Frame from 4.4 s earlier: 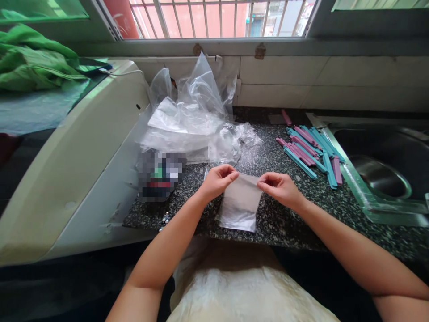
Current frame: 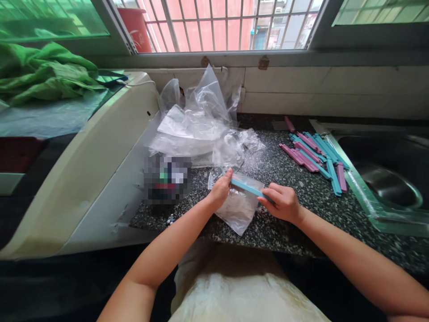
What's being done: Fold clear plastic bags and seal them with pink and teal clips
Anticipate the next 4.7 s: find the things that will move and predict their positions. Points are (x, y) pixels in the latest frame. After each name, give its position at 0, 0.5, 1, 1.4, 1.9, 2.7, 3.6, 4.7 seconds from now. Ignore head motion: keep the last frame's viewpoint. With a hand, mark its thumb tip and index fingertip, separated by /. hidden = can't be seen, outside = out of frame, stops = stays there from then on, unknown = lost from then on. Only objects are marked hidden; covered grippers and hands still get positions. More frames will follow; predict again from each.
frosted plastic bag: (239, 205) (241, 205) (239, 203) (235, 190) (238, 191) (243, 190) (244, 195) (243, 196)
teal sealing clip: (249, 188) (249, 186) (259, 181) (280, 176) (276, 178) (273, 173) (272, 179) (276, 179)
left hand: (233, 166)/(237, 184) (231, 166)/(236, 183) (240, 171)/(241, 183) (230, 165)/(229, 171) (236, 168)/(235, 175) (245, 180)/(245, 176) (247, 176)/(244, 180) (243, 177)/(241, 178)
right hand: (260, 198)/(261, 195) (262, 196)/(262, 193) (268, 188)/(269, 188) (285, 178)/(285, 177) (272, 182)/(272, 179) (271, 178)/(271, 178) (266, 184)/(266, 182) (272, 187)/(272, 178)

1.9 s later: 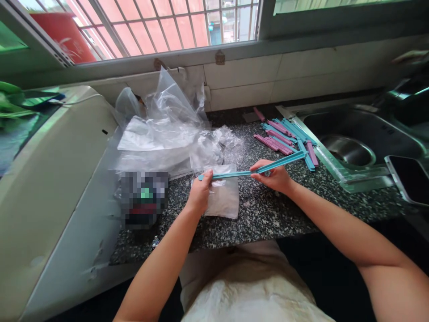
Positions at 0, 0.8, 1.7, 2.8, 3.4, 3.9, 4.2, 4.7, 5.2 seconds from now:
frosted plastic bag: (222, 192) (225, 191) (227, 196) (227, 197) (229, 198) (231, 199) (232, 200) (234, 201) (237, 194)
teal sealing clip: (251, 173) (248, 168) (247, 175) (250, 175) (235, 175) (229, 181) (228, 183) (228, 181) (231, 173)
left hand: (214, 171)/(215, 177) (225, 181)/(224, 176) (226, 176)/(225, 180) (222, 177)/(221, 179) (223, 179)/(221, 180) (225, 182)/(222, 182) (225, 185)/(221, 184) (231, 185)/(226, 185) (221, 178)/(221, 181)

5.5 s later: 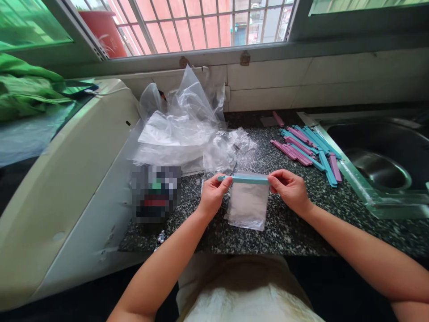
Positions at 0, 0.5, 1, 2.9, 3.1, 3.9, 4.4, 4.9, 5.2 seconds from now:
frosted plastic bag: (249, 202) (244, 205) (255, 175) (272, 119) stops
teal sealing clip: (245, 180) (244, 180) (260, 151) (287, 118) stops
small clear plastic bag: (243, 141) (243, 141) (243, 141) (243, 141) (243, 143) (250, 179) (237, 174) (237, 185) (240, 187)
left hand: (231, 177)/(228, 188) (230, 176)/(226, 186) (249, 181)/(244, 183) unknown
right hand: (267, 177)/(269, 181) (263, 188)/(262, 184) (279, 165)/(277, 166) (264, 158)/(264, 158) (254, 144)/(257, 143) (268, 183)/(268, 187) (245, 177)/(247, 166) (239, 191)/(236, 193) (242, 193)/(239, 195)

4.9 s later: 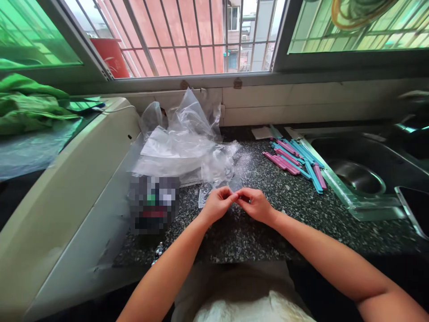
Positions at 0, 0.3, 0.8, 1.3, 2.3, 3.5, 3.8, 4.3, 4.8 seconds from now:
small clear plastic bag: (235, 192) (237, 194) (239, 195) (237, 199) (239, 191) (239, 179) (237, 188) (235, 190) (233, 191)
left hand: (240, 194)/(231, 202) (241, 195)/(231, 205) (239, 198)/(236, 206) (240, 196)/(233, 208) (238, 201)/(231, 210) (226, 184)/(224, 181) (230, 186)/(226, 184) (228, 184)/(222, 191) (224, 183)/(220, 182)
right hand: (236, 199)/(234, 200) (239, 200)/(237, 202) (241, 199)/(237, 200) (240, 203)/(237, 204) (240, 201)/(240, 207) (250, 183)/(252, 185) (247, 189)/(250, 187) (247, 189)/(239, 183) (245, 193)/(241, 195)

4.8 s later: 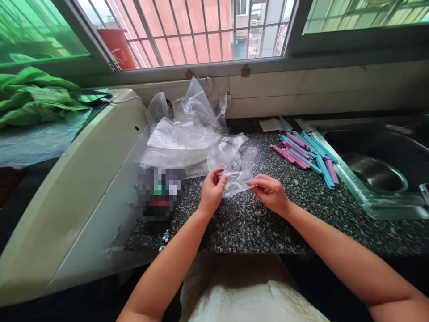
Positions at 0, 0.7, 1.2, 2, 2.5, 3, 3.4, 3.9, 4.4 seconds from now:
small clear plastic bag: (237, 183) (242, 190) (235, 206) (233, 200) (234, 200) (235, 202) (236, 205) (240, 206) (243, 198)
left hand: (228, 175)/(225, 174) (243, 188)/(233, 193) (240, 185)/(234, 192) (234, 179)/(229, 187) (234, 180)/(229, 188) (239, 186)/(234, 189) (242, 189)/(237, 191) (240, 188)/(236, 190) (244, 189)/(239, 192)
right hand: (250, 186)/(246, 188) (250, 184)/(251, 188) (243, 196)/(245, 201) (244, 189)/(246, 193) (245, 188)/(248, 193) (246, 189)/(248, 194) (245, 192)/(246, 196) (245, 191)/(247, 194) (248, 186)/(249, 191)

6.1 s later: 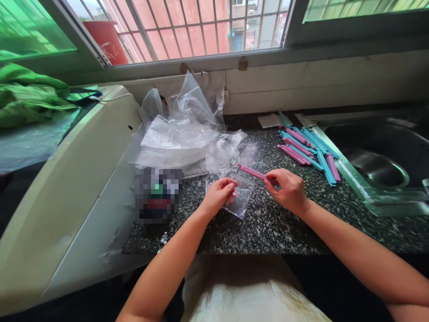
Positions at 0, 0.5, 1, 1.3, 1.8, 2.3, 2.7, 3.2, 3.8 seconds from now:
pink sealing clip: (255, 174) (241, 184) (244, 188) (244, 188) (242, 188) (243, 188) (242, 188) (242, 187) (249, 184)
left hand: (238, 185)/(237, 187) (237, 187)/(237, 186) (236, 179)/(237, 185) (236, 178)/(235, 190) (232, 177)/(234, 189) (233, 177)/(234, 189) (232, 177)/(233, 189) (232, 176)/(233, 189) (227, 173)/(228, 185)
right hand: (266, 180)/(266, 180) (260, 190)/(253, 191) (252, 195)/(254, 191) (253, 196)/(256, 194) (252, 196)/(255, 194) (254, 195)/(255, 194) (254, 195)/(255, 193) (254, 195)/(255, 192) (262, 188)/(263, 189)

